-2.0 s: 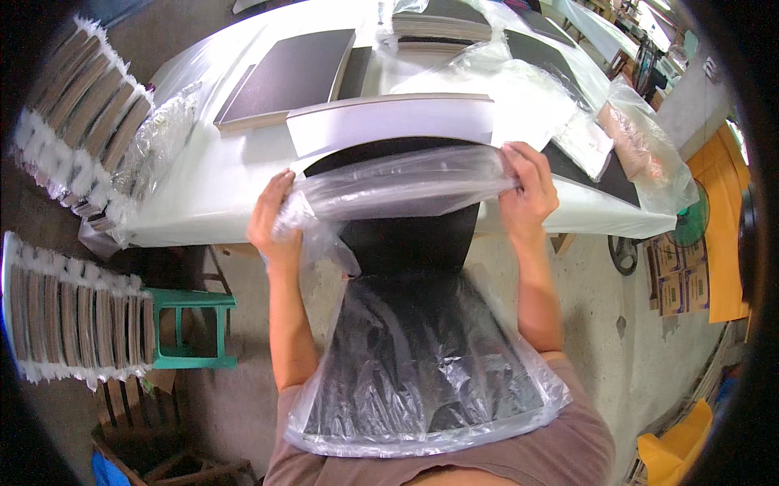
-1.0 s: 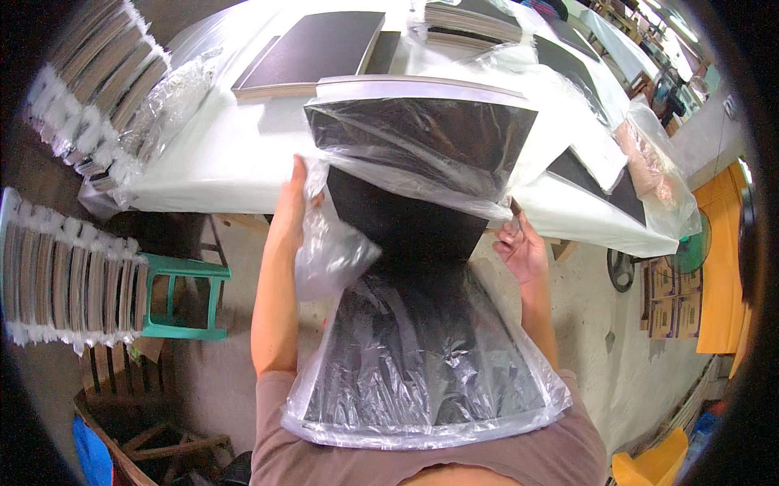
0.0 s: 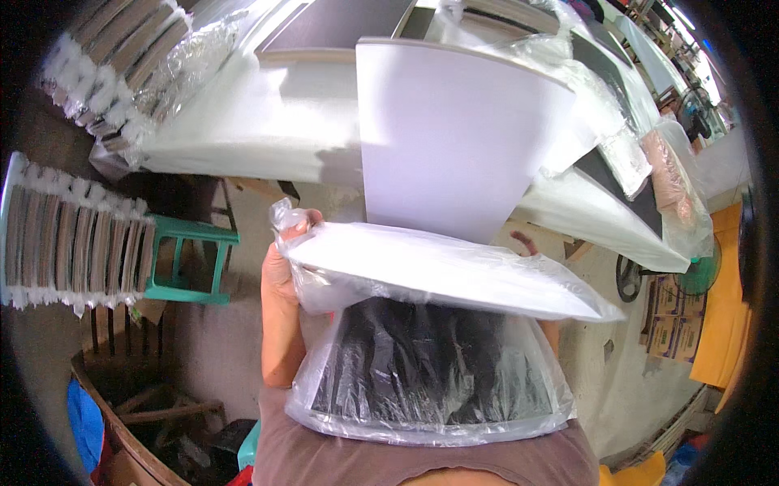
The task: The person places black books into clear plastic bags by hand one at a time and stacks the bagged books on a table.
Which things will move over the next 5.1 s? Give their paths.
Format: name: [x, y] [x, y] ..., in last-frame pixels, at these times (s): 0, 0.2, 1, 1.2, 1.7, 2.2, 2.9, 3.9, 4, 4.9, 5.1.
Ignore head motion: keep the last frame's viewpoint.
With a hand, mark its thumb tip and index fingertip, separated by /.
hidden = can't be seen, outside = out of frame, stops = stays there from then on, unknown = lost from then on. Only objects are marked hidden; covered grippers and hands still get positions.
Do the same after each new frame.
black and white board: [438, 267] [413, 327] [431, 336] [429, 334] [445, 336] stops
clear plastic bag: [438, 270] [414, 327] [424, 338] [426, 337] [442, 346] stops
clear plastic bag: hidden hidden hidden hidden hidden [440, 186] [429, 191] [450, 197] [449, 199] [455, 218] [467, 228]
clear plastic bag: [310, 267] [320, 238] [360, 221] [349, 221] [408, 196] [392, 212] [397, 219] [258, 228] [247, 234] [365, 169] [373, 180]
left hand: [307, 228]/[316, 214] [337, 240]/[337, 231] [377, 234]/[357, 218] [361, 222]/[347, 202] [346, 150]/[390, 102] [404, 154]/[405, 152] [425, 175]/[412, 172] [165, 234]/[178, 239] [159, 241]/[170, 248] [453, 162]/[462, 171] [465, 211]/[473, 205]
right hand: [520, 255]/[514, 233] [508, 286]/[502, 248] [477, 254]/[488, 232] [478, 252]/[490, 228] [421, 187]/[428, 141] [466, 141]/[469, 93] [471, 131]/[500, 93] [563, 153]/[574, 127] [561, 156]/[571, 131] [506, 173]/[492, 192] [524, 155]/[509, 171]

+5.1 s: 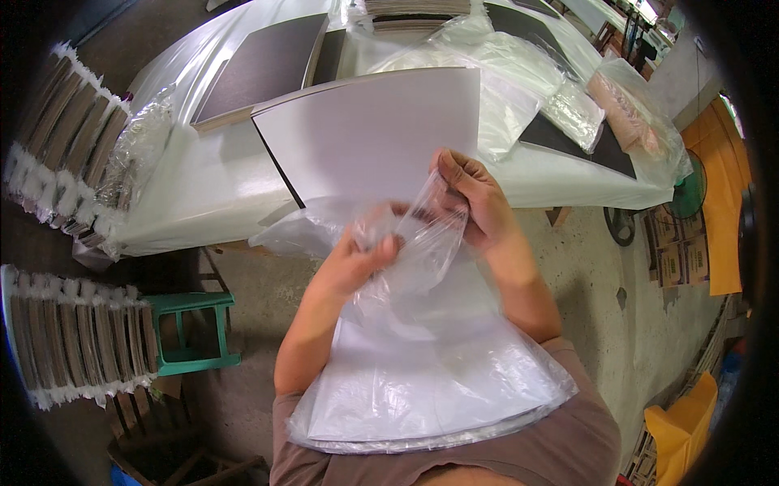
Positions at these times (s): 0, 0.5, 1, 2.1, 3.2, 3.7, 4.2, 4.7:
black and white board: [377, 152] [377, 152] [377, 152] [377, 152] [338, 211] [396, 312] [404, 353] [404, 353]
clear plastic bag: [408, 249] [382, 250] [391, 273] [392, 224] [143, 277] [385, 319] [406, 355] [406, 355]
clear plastic bag: [304, 231] [233, 259] [266, 269] [271, 268] [285, 257] [311, 256] [297, 290] [353, 277]
left hand: [396, 236]/[413, 223] [188, 277]/[230, 253] [261, 281]/[299, 239] [268, 230]/[270, 235] [252, 172]/[261, 161] [330, 265]/[330, 257] [284, 252]/[281, 247] [321, 193]/[335, 152]
right hand: [448, 157]/[438, 179] [512, 141]/[495, 158] [436, 313]/[409, 302] [505, 204]/[490, 206] [530, 152]/[510, 113] [489, 258]/[485, 240] [487, 237]/[491, 226] [358, 178]/[359, 172]

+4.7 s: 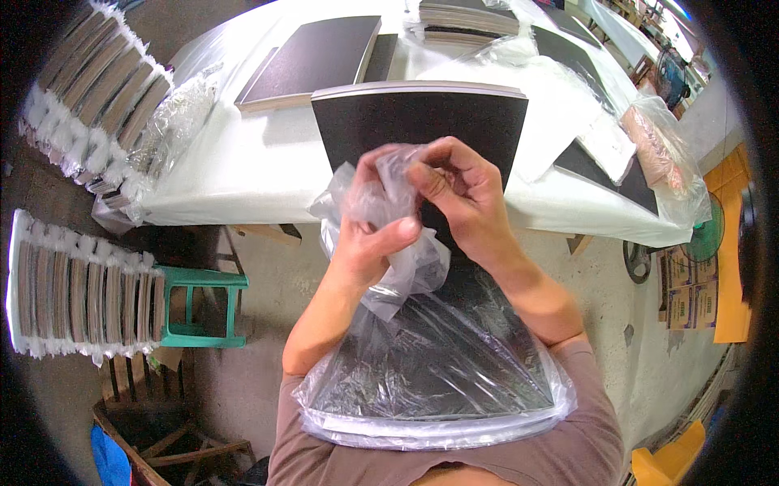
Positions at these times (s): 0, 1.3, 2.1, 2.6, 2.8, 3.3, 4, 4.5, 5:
black and white board: [420, 134] [420, 134] [420, 134] [420, 134] [420, 134] [420, 134] [420, 184] [412, 214] [426, 214]
clear plastic bag: [396, 213] [410, 224] [375, 227] [338, 248] [457, 244] [428, 204] [422, 152] [413, 171] [426, 214]
clear plastic bag: [396, 267] [411, 268] [337, 292] [368, 324] [346, 292] [333, 275] [325, 172] [315, 225] [340, 281]
left hand: [383, 182]/[391, 149] [418, 183]/[411, 179] [284, 236]/[298, 194] [361, 280]/[377, 252] [352, 273]/[363, 251] [342, 258]/[349, 206] [326, 155]/[313, 119] [312, 161]/[318, 145] [349, 270]/[348, 263]
right hand: [415, 175]/[414, 170] [437, 168]/[435, 178] [512, 175]/[479, 181] [463, 311]/[443, 303] [569, 146]/[502, 124] [543, 179]/[533, 174] [522, 133]/[522, 101] [539, 174]/[539, 143] [496, 249]/[491, 240]

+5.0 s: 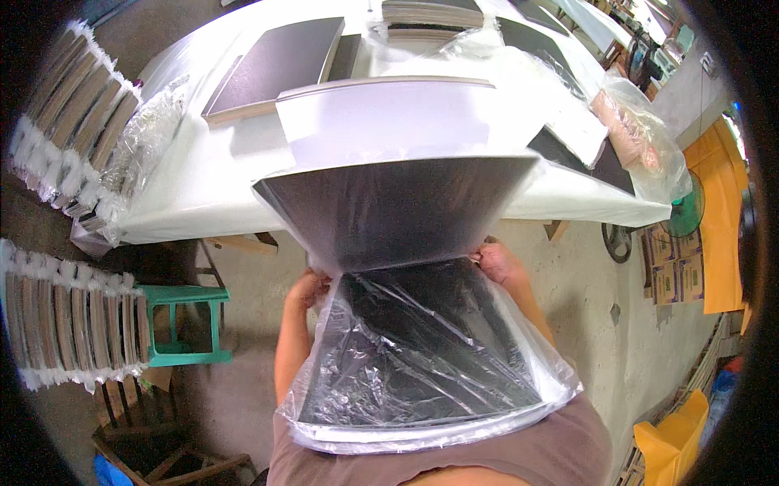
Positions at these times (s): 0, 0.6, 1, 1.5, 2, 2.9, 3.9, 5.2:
black and white board: [399, 213] [412, 346] stops
clear plastic bag: [399, 213] [415, 349] stops
clear plastic bag: [319, 286] [308, 276] [299, 267] [282, 250] [384, 231] [382, 224] [375, 272] [400, 176]
left hand: [327, 274]/[326, 268] [356, 263]/[344, 249] [357, 258]/[350, 250] [195, 245]/[255, 180] [368, 207]/[361, 188] [372, 179]/[361, 186] [223, 204]/[247, 186] [290, 199]/[279, 165]
right hand: [472, 242]/[466, 234] [473, 245]/[470, 229] [454, 258]/[452, 237] [496, 245]/[496, 230] [397, 193]/[403, 193] [397, 190]/[392, 174] [522, 315]/[473, 310] [495, 181]/[494, 147]

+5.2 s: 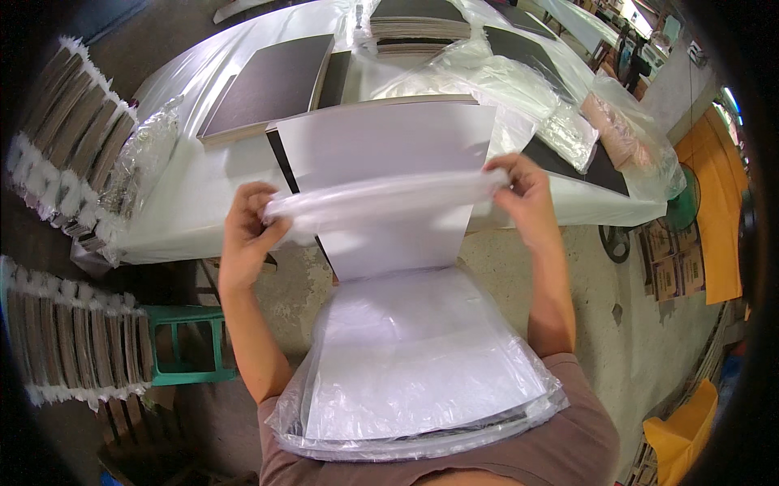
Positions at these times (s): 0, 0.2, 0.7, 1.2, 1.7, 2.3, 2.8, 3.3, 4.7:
black and white board: [392, 182] [390, 187] [378, 211] [389, 208] [405, 337] [414, 341] stops
clear plastic bag: [387, 198] [393, 145] [366, 172] [388, 208] [405, 337] [415, 346] stops
bunch of clear plastic bags: hidden hidden hidden hidden hidden hidden [478, 140] [481, 125] [567, 227]
left hand: [283, 222]/[270, 189] [278, 161]/[277, 127] [243, 183]/[256, 169] [298, 258]/[315, 249] unknown
right hand: [485, 194]/[482, 159] [506, 134]/[502, 104] [504, 157]/[493, 121] [478, 249]/[474, 233] [466, 257]/[460, 246] [466, 258]/[463, 246] [484, 150]/[483, 143] [495, 130]/[494, 129] [648, 217]/[642, 135]

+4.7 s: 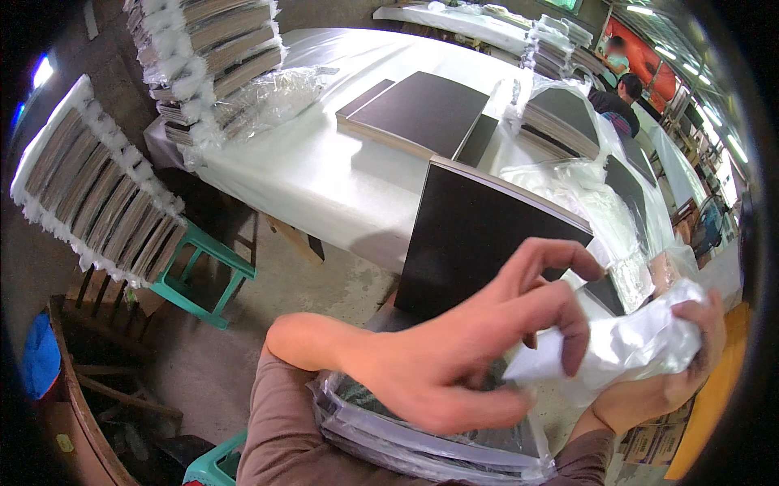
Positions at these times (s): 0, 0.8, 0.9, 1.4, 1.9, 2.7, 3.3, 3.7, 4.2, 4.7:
bunch of clear plastic bags: [621, 346] [553, 344] [549, 345] [583, 253] [501, 270] [480, 302] [471, 292] [484, 297] [430, 280] [426, 298]
left hand: [521, 406]/[580, 354] [574, 447]/[581, 403] [568, 444]/[591, 391] [580, 309]/[577, 159] [487, 238]/[484, 233] [459, 236]/[473, 250] [457, 250]/[463, 236] [490, 267]/[489, 238] [460, 260]/[469, 247] [470, 239]/[465, 260]
right hand: [670, 355]/[687, 304] [586, 366]/[592, 330] [588, 364]/[596, 327] [615, 252]/[617, 215] [523, 248]/[540, 216] [468, 269]/[478, 269] [462, 253]/[470, 253] [464, 254]/[472, 240] [424, 285]/[414, 273] [417, 318]/[415, 313]

